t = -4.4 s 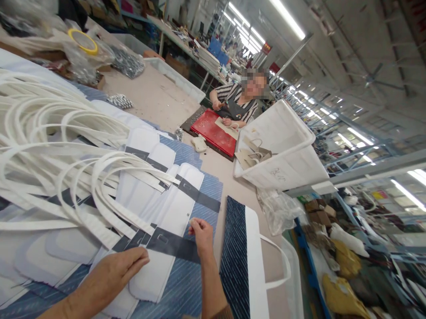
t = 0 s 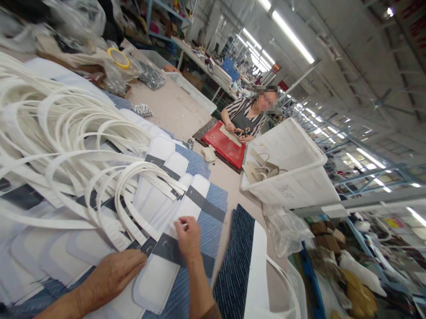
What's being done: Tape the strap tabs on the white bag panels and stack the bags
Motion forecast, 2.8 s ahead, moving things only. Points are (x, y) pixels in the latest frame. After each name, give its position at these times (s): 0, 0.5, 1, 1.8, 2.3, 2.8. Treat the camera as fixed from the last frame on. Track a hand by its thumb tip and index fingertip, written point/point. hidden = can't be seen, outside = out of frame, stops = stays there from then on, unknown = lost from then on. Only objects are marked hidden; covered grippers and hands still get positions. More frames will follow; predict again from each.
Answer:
white and navy bag panel with handle: (180, 241) (212, 261) (255, 300) (249, 286) stops
right hand: (174, 226)/(176, 221) (221, 236)/(214, 233) (290, 308)/(290, 314) (161, 290)/(152, 295) (187, 229)/(186, 232) (191, 226)/(193, 228)

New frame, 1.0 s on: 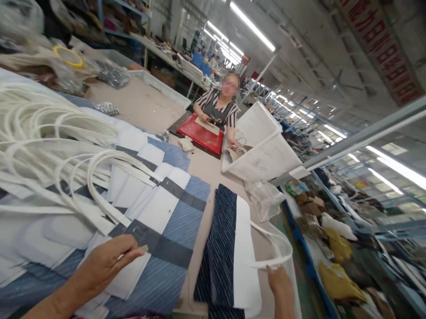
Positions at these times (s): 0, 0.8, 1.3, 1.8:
white and navy bag panel with handle: (236, 253) (228, 241) stops
left hand: (142, 249)/(128, 261) (138, 249)/(129, 264) (128, 247)/(130, 255) (129, 249)/(135, 251)
right hand: (262, 249)/(263, 254) (143, 252)/(135, 257) (169, 209)/(169, 213) (173, 207)/(175, 208)

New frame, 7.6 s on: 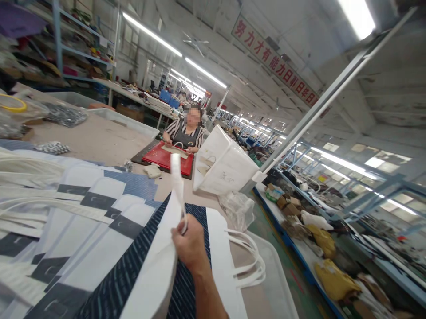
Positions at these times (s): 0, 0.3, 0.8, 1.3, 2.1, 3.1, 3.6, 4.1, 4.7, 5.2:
white and navy bag panel with handle: (153, 266) (213, 265) (203, 268) (203, 268) (203, 268) (203, 268) (203, 268) hidden hidden hidden
white and navy bag panel with handle: (106, 257) (106, 257) (106, 257) (106, 257) (106, 257) (99, 276) (134, 245) (203, 273) (193, 272) (193, 272)
right hand: (176, 232)/(179, 233) (238, 249)/(241, 252) (122, 302)/(116, 297) outside (121, 263)/(120, 266) (54, 295)/(66, 277) (125, 247)/(119, 250) (220, 252)/(224, 253) outside outside

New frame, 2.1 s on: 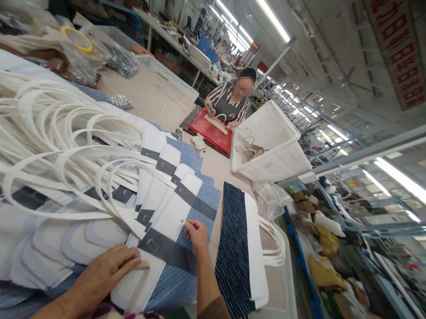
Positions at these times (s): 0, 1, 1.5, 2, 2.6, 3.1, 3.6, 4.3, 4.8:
white and navy bag panel with handle: (172, 230) (173, 228) (202, 216) (244, 249) (237, 245) stops
white and navy bag panel with handle: hidden hidden (171, 221) (171, 221) (171, 221) (171, 221) (171, 221) (171, 221) (182, 218)
tan strip of tape: (141, 265) (131, 282) (140, 281) (150, 280) (140, 280) (142, 263) (123, 272) (120, 274) hidden
left hand: (141, 259)/(135, 271) (134, 265)/(119, 278) unknown
right hand: (186, 222)/(184, 224) (148, 233)/(153, 222) (201, 220)/(195, 220) (272, 244)/(270, 244) (148, 280)/(140, 288) (154, 257)/(149, 260) (181, 206)/(181, 211) (163, 219)/(164, 215) (174, 220)/(170, 220)

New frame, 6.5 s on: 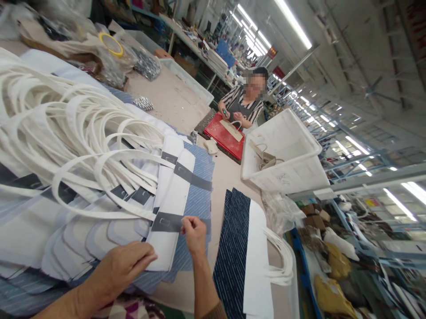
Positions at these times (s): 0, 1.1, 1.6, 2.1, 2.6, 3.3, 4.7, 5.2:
white and navy bag panel with handle: (181, 200) (181, 208) (211, 215) (255, 261) (253, 256) stops
white and navy bag panel with handle: hidden hidden (181, 196) (181, 196) (181, 196) (181, 196) (181, 200) (209, 201)
left hand: (154, 254)/(148, 263) (140, 251)/(144, 256) unknown
right hand: (183, 219)/(181, 222) (153, 219)/(160, 207) (225, 217)/(220, 219) (288, 263)/(283, 268) (162, 278)/(154, 280) (182, 212)/(179, 213) (140, 221)/(144, 211) (234, 208)/(228, 208)

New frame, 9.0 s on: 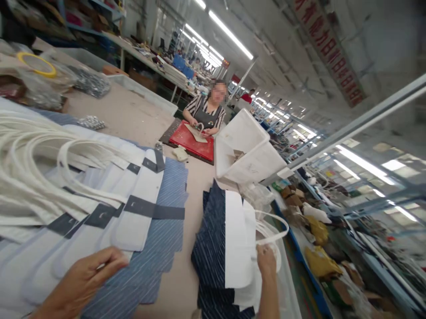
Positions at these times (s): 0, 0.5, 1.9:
left hand: (124, 260)/(112, 279) (137, 277)/(118, 286) (101, 251)/(117, 253)
right hand: (258, 232)/(259, 239) (138, 275)/(130, 273) (157, 187)/(159, 190)

